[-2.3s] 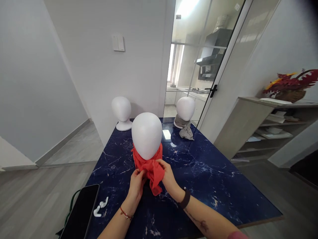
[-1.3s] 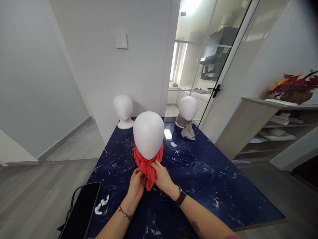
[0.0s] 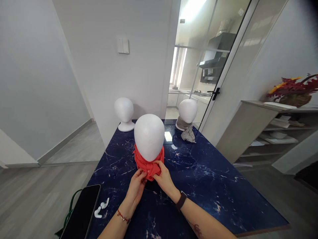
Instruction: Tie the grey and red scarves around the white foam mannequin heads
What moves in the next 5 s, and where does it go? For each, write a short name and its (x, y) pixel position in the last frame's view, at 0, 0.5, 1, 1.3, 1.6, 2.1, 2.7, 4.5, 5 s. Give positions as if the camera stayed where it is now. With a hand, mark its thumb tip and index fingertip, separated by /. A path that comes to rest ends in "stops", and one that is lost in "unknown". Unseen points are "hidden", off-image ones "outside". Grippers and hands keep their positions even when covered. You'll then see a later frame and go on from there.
white foam mannequin head: (149, 137) (149, 137) (149, 137) (149, 137) (149, 137) (149, 137) (150, 138) (209, 129) hidden
coral red scarf: (149, 167) (147, 167) (146, 165) (146, 165) (146, 165) (149, 166) (148, 170) (210, 153) hidden
left hand: (149, 173)/(147, 170) (138, 176)/(137, 179) (126, 171)/(128, 174) (133, 171)/(133, 171) (149, 173)/(148, 173) (149, 171)/(146, 175) (134, 153)/(136, 149) (151, 163)/(151, 155) (150, 162)/(151, 155)
right hand: (152, 172)/(152, 163) (153, 166)/(156, 158) (160, 159)/(161, 157) (166, 156)/(165, 158) (147, 176)/(147, 177) (147, 186)/(147, 188) (166, 158)/(165, 152) (215, 151)/(214, 150) unknown

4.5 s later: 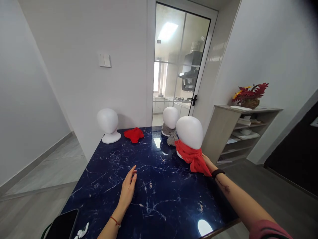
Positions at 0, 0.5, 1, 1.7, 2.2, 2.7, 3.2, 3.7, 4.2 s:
white foam mannequin head: (108, 124) (108, 124) (108, 124) (108, 124) (108, 124) (108, 124) (108, 124) (120, 123) (133, 144)
bright red scarf: (134, 135) (134, 135) (134, 135) (134, 135) (134, 135) (135, 137) (140, 147) (143, 148) (170, 156)
left hand: (136, 174)/(136, 166) (135, 174)/(136, 166) (135, 174)/(135, 167) (133, 180)/(135, 171) (117, 147)/(118, 140) (113, 140)/(105, 136) (115, 134)/(105, 132) (128, 135)/(118, 132) (139, 165)/(131, 159)

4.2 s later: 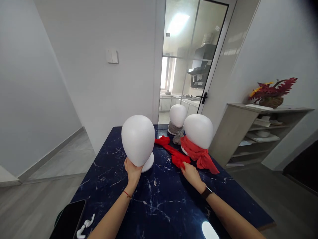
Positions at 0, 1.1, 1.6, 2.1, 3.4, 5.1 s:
white foam mannequin head: (138, 141) (135, 148) (132, 148) stops
bright red scarf: (176, 155) (184, 160) (145, 227) (181, 199) (142, 170) (158, 176)
left hand: (144, 162)/(136, 155) (144, 179)/(129, 170) (139, 205)/(149, 207) (124, 215)/(127, 209) (151, 178)/(156, 187) (129, 170)/(132, 168)
right hand: (181, 164)/(181, 167) (191, 124)/(186, 130) (160, 220)/(147, 180) (202, 189)/(197, 191) (163, 129)/(151, 137) (144, 177)/(145, 174)

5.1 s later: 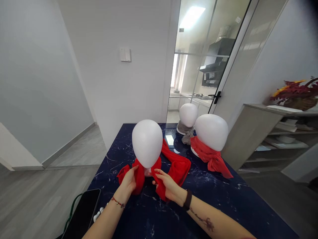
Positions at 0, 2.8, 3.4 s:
bright red scarf: (168, 174) (157, 176) (152, 175)
left hand: (140, 166)/(142, 164) (146, 173)/(150, 171) (142, 199)/(141, 188)
right hand: (155, 174)/(155, 171) (139, 186)/(136, 179) (146, 182)/(147, 179)

